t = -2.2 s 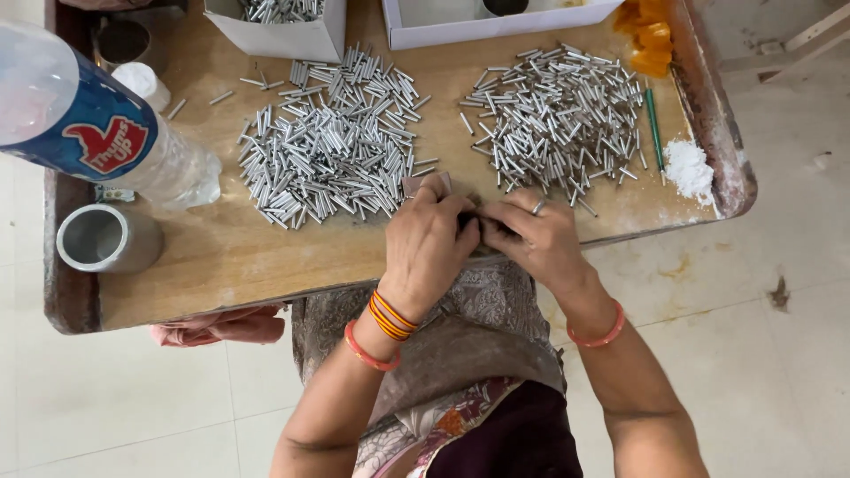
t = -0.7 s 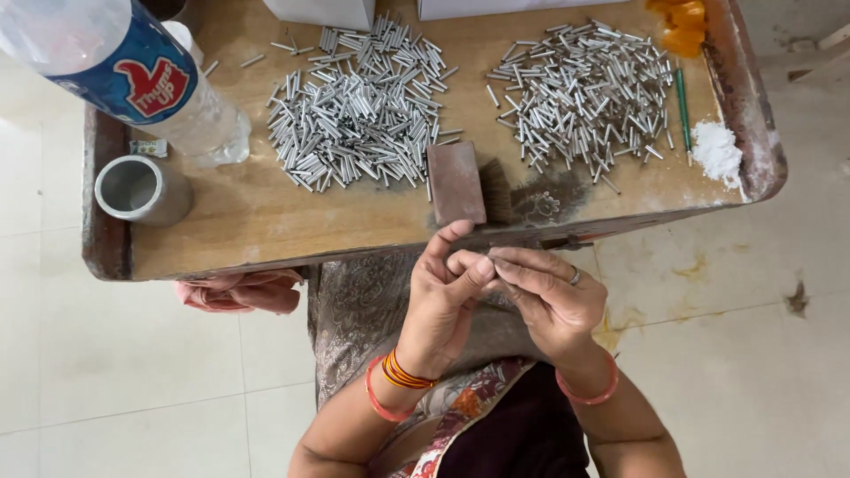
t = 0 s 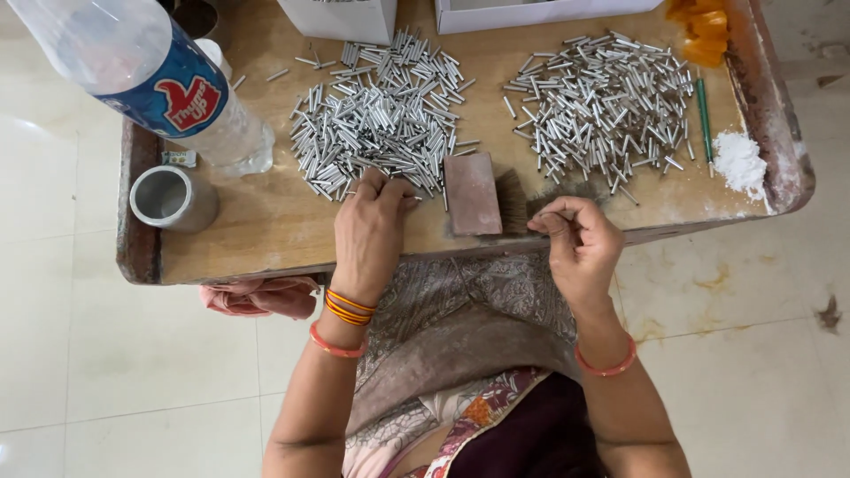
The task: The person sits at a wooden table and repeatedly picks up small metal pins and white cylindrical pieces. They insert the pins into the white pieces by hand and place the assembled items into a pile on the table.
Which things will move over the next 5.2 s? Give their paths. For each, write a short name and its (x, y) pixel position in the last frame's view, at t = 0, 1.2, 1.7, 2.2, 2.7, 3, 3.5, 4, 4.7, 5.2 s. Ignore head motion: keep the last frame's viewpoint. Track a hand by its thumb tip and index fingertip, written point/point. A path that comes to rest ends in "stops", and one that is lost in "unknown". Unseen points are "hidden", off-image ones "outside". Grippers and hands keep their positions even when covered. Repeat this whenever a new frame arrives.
left hand: (413, 199)/(408, 193) (479, 267)/(441, 251) (483, 278)/(432, 244) (475, 273)/(425, 241) (489, 266)/(454, 238) (508, 235)/(483, 176) (502, 205)/(504, 180) (509, 211)/(504, 197) (496, 265)/(482, 241) (510, 272)/(484, 228)
right hand: (547, 210)/(547, 210) (509, 279)/(513, 258) (499, 283)/(499, 272) (497, 280)/(495, 265) (508, 268)/(513, 249) (575, 190)/(571, 145) (527, 211)/(523, 191) (520, 216)/(525, 200) (547, 239)/(554, 230) (516, 294)/(524, 280)

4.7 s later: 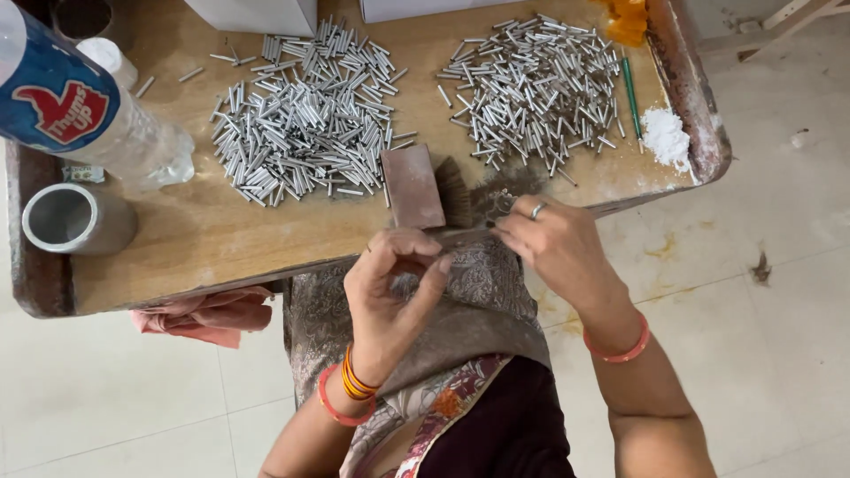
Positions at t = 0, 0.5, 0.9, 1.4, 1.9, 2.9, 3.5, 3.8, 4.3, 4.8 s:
small silver metal tube: hidden hidden hidden hidden hidden (467, 300) (460, 287) (448, 288) (450, 284) (440, 286)
left hand: (449, 268)/(432, 245) (463, 274)/(434, 231) (440, 280)/(426, 253) (362, 209)/(354, 210) (346, 210)/(350, 202) (460, 305)/(406, 260) (446, 285)/(398, 267) (443, 286)/(388, 258) (439, 286)/(382, 258) (433, 286)/(379, 265)
right hand: (500, 236)/(506, 227) (471, 296)/(477, 283) (471, 278)/(468, 274) (515, 208)/(515, 206) (515, 213)/(516, 212) (486, 297)/(487, 288) (472, 314)/(476, 252) (460, 295)/(459, 282) (462, 308)/(457, 255) (454, 297)/(450, 283)

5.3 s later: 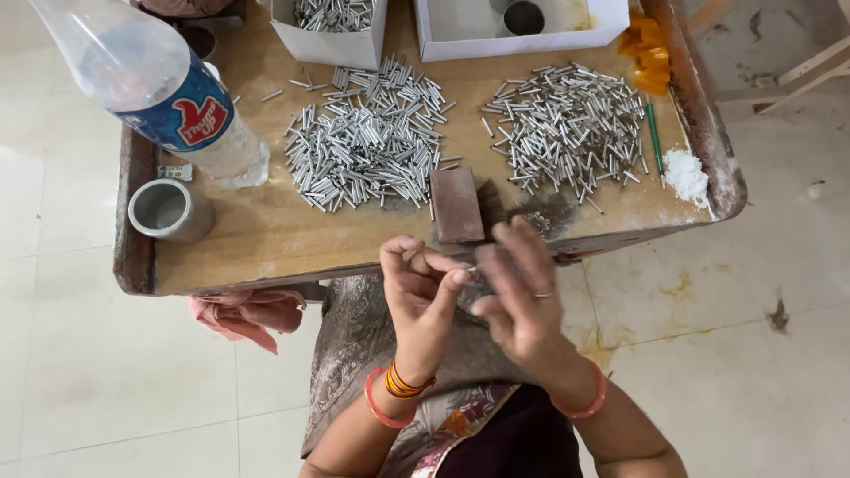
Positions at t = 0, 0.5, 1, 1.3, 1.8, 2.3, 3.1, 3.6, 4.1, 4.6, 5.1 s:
left hand: (462, 270)/(420, 242) (461, 250)/(433, 226) (459, 236)/(439, 208) (479, 233)/(491, 140) (491, 213)/(495, 129) (488, 203)/(488, 174) (495, 227)/(484, 182) (468, 258)/(464, 243) (499, 267)/(477, 229) (409, 237)/(412, 226) (389, 192)/(387, 189)
right hand: (479, 296)/(517, 249) (534, 185)/(553, 150) (496, 228)/(482, 189) (508, 197)/(511, 162) (541, 170)/(517, 137) (500, 199)/(497, 185) (534, 221)/(536, 207) (522, 249)/(524, 237) (504, 293)/(518, 265) (519, 236)/(517, 234) (525, 213)/(527, 213)

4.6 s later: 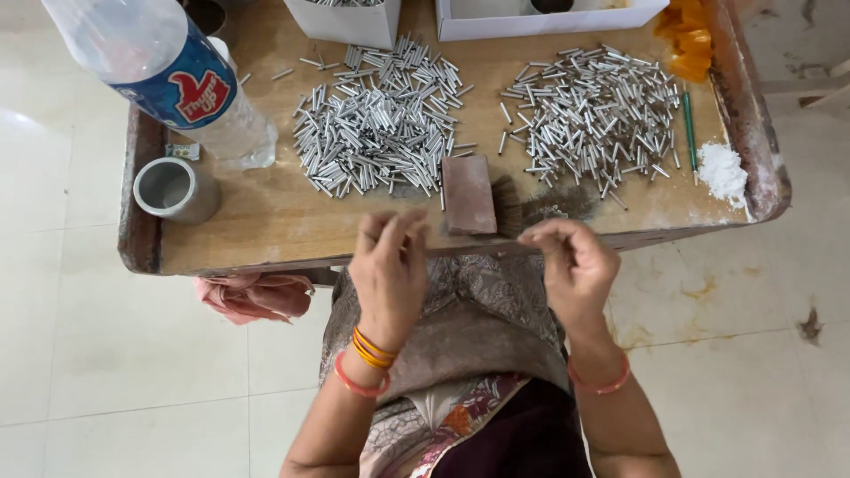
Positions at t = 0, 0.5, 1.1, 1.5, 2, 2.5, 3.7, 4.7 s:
left hand: (418, 231)/(421, 220) (398, 183)/(396, 180) (493, 277)/(461, 238) (493, 275)/(445, 238) (475, 269)/(434, 247) (482, 278)/(431, 245) (504, 234)/(466, 188) (512, 200)/(513, 180)
right hand: (535, 233)/(532, 232) (542, 209)/(545, 208) (527, 268)/(528, 263) (514, 268)/(516, 267) (499, 281)/(503, 259) (498, 280)/(498, 269) (558, 191)/(571, 162) (520, 212)/(522, 190)

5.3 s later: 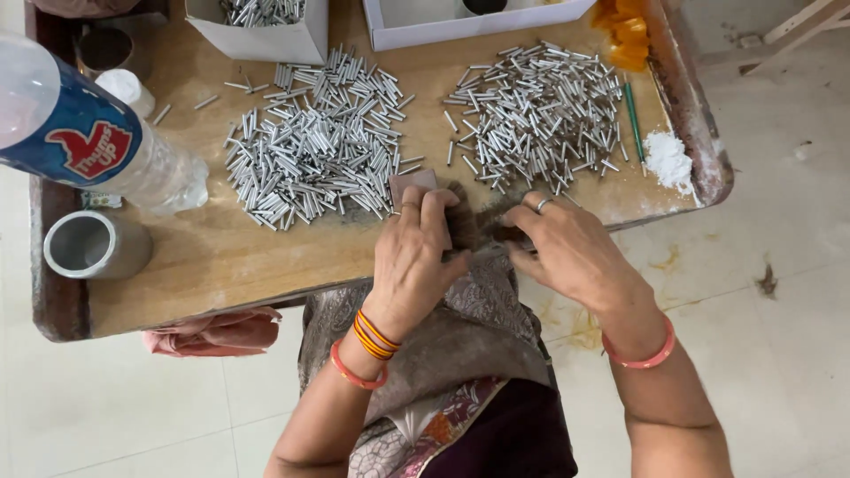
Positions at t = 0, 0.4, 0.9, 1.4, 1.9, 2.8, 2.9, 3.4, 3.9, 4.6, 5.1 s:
small silver metal tube: hidden hidden hidden hidden hidden (461, 306) (459, 308) (443, 315) (439, 316) (432, 311) (451, 289)
left hand: (464, 259)/(452, 201) (453, 293)/(450, 279) (461, 304)/(433, 262) (362, 247)/(366, 230) (362, 228)/(362, 222) (451, 311)/(396, 284) (446, 311)/(394, 293) (436, 312)/(380, 291) (434, 314)/(375, 291) (420, 311)/(368, 288) (435, 293)/(399, 264)
right hand: (514, 242)/(519, 224) (511, 261)/(515, 256) (468, 332)/(482, 306) (510, 241)/(508, 242) (506, 239)/(507, 239) (476, 297)/(479, 296) (478, 297)/(484, 293) (455, 319)/(453, 309) (449, 323)/(449, 308) (452, 325)/(453, 273) (471, 285)/(462, 274)

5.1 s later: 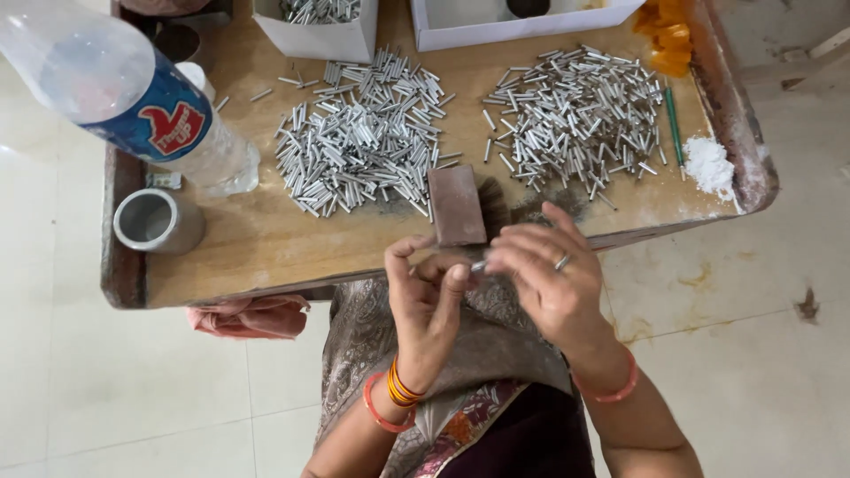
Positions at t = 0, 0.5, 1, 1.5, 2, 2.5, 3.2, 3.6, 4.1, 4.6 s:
left hand: (463, 269)/(429, 239) (494, 232)/(473, 179) (494, 213)/(493, 183) (492, 211)/(487, 197) (495, 244)/(470, 201) (507, 270)/(480, 223) (421, 235)/(425, 224) (423, 208)/(413, 204) (484, 275)/(465, 242) (488, 279)/(435, 239)
right hand: (497, 264)/(489, 252) (559, 205)/(549, 152) (516, 213)/(502, 195) (506, 215)/(507, 199) (540, 234)/(546, 206) (516, 281)/(523, 270) (536, 231)/(530, 232) (543, 213)/(544, 211) (516, 273)/(514, 264) (509, 271)/(511, 265)

